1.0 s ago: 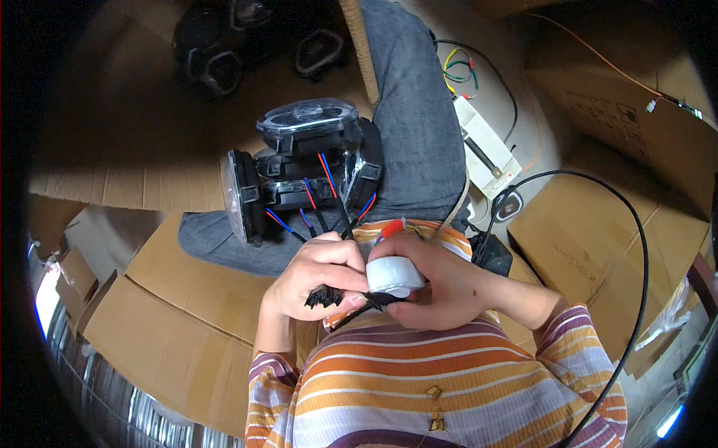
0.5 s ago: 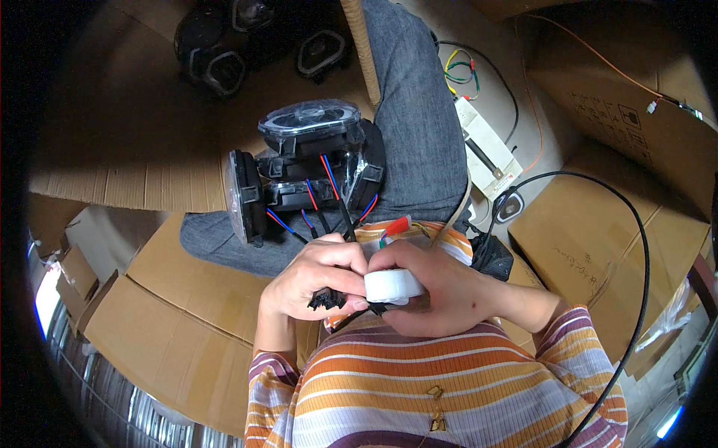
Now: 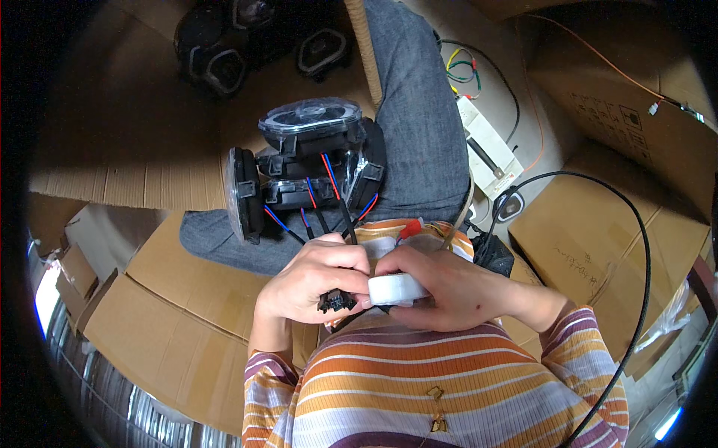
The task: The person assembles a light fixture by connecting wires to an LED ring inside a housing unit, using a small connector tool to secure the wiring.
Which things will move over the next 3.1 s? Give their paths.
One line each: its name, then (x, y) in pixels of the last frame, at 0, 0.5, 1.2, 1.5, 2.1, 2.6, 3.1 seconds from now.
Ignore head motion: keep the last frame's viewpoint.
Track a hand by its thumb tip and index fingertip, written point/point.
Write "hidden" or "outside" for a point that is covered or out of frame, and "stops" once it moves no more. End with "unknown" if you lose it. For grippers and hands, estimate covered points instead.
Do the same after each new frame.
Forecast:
bunch of black LED light housings with wires: (306, 172) (306, 172) (300, 175) (301, 174) (298, 175) (289, 180) (290, 177)
white handheld connector tool: (396, 289) (395, 282) (417, 254) (419, 240) (424, 229) (436, 224) (431, 236)
left hand: (364, 307)/(367, 301) (362, 308)/(366, 297) (361, 288)/(362, 283) (365, 284)/(366, 278) (372, 284)/(370, 277) (376, 279)/(372, 270) (382, 279)/(382, 265)
right hand: (396, 316)/(382, 274) (401, 310)/(381, 274) (416, 288)/(396, 235) (414, 281)/(395, 229) (417, 273)/(397, 226) (423, 264)/(407, 219) (425, 266)/(409, 225)

